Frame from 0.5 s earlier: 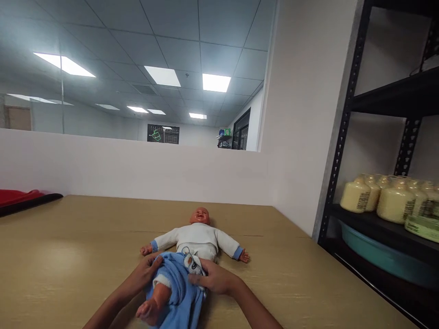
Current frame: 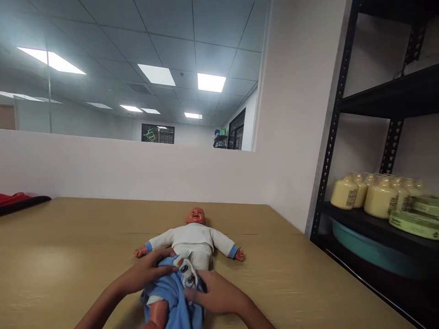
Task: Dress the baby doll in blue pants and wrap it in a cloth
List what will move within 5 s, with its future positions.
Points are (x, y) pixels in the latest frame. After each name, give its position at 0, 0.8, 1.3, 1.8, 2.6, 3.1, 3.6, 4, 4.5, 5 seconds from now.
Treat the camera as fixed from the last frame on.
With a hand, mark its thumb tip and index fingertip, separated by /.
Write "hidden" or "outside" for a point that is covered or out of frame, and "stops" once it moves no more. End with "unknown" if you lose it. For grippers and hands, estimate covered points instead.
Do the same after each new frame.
baby doll in white shirt: (191, 246) (192, 247) (192, 247) (191, 246) (193, 245) (193, 234) (193, 229) stops
blue overall pants with elephant bib: (175, 291) (188, 315) (186, 310) (193, 312) (198, 292) (195, 271) (188, 272) (202, 272) (200, 272) (198, 272)
left hand: (177, 271)/(178, 262) outside/(185, 289) (180, 300)/(186, 283) (187, 297)/(188, 291) (192, 273)/(192, 260) (198, 247)/(199, 243) (193, 246)/(191, 239) (193, 273)/(197, 252) unknown
right hand: (185, 295)/(183, 290) (201, 324)/(201, 313) (198, 305)/(197, 302) (204, 295)/(206, 292) (217, 264)/(212, 262) (210, 238)/(209, 243) (206, 277)/(203, 264) (214, 269)/(212, 265) unknown

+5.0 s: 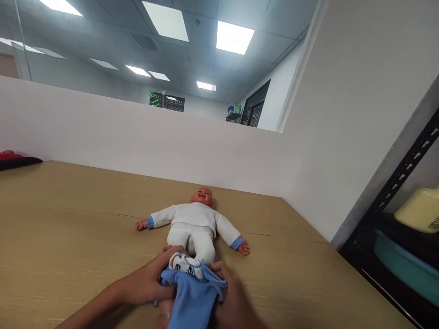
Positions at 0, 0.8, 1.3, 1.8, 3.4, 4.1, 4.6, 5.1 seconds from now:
baby doll in white shirt: (193, 227) (194, 228) (193, 229) (193, 230) (198, 229) (203, 224) (209, 229) (208, 231)
blue overall pants with elephant bib: (193, 292) (200, 276) (202, 280) (203, 283) (197, 272) (199, 263) (202, 252) (204, 254)
left hand: (174, 292)/(188, 269) (183, 272)/(185, 258) unknown

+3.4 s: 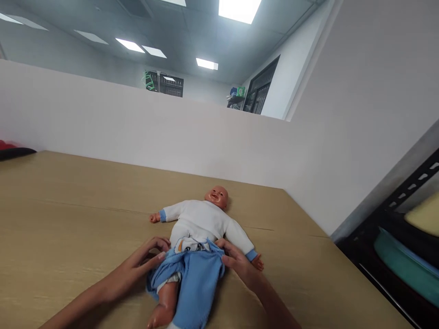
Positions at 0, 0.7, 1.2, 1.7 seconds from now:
baby doll in white shirt: (197, 229) (203, 222) (208, 227) (208, 229)
blue overall pants with elephant bib: (195, 274) (198, 262) (201, 249) (204, 252)
left hand: (166, 254)/(171, 255) (181, 237)/(181, 238) (196, 219)/(193, 224) (190, 222)/(192, 223)
right hand: (219, 262)/(213, 255) (220, 238)/(219, 239) (226, 229)/(223, 231) (229, 229)/(224, 227)

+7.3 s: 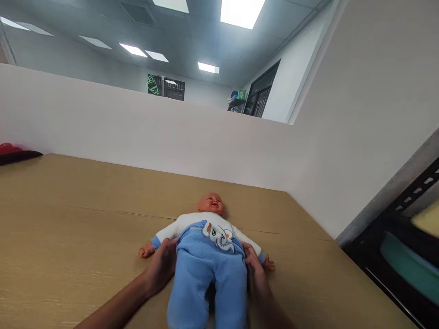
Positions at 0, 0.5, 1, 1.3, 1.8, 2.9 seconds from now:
baby doll in white shirt: (211, 245) (208, 248) (207, 247) (203, 246) (200, 247) (199, 252)
blue overall pants with elephant bib: (211, 268) (205, 270) (203, 265) (200, 263) (197, 264) (193, 273)
left hand: (183, 240)/(186, 246) (179, 231)/(181, 234) (173, 239)/(174, 243) (166, 232)/(165, 233) (184, 219)/(179, 217) (161, 234)/(158, 234)
right hand: (244, 256)/(240, 245) (179, 224)/(172, 217) (183, 221)/(176, 217) (185, 232)/(179, 229) unknown

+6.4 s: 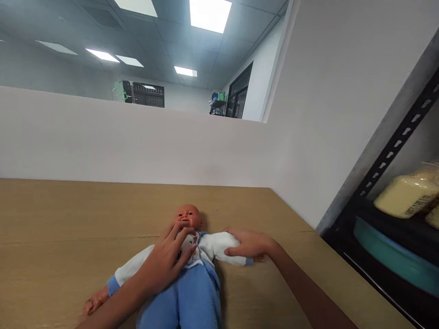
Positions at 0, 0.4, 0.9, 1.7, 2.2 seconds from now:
left hand: (193, 243)/(195, 236) (163, 269)/(162, 269) (161, 264)/(162, 270) (161, 271)/(163, 260) (174, 262)/(178, 245)

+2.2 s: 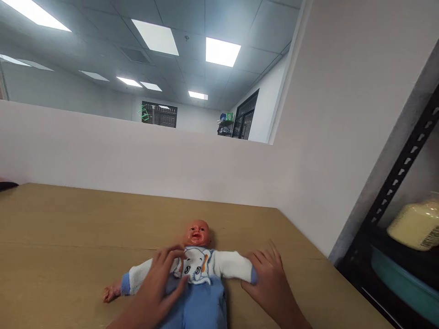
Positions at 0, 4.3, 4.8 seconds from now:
baby doll in white shirt: (195, 283) (175, 251) (173, 249)
blue overall pants with elephant bib: (197, 304) (161, 283) (158, 285)
left hand: (184, 274)/(188, 257) (166, 211)/(165, 217) (164, 212)/(164, 217)
right hand: (244, 278)/(237, 258) (188, 290)/(197, 294) (191, 291)/(199, 264)

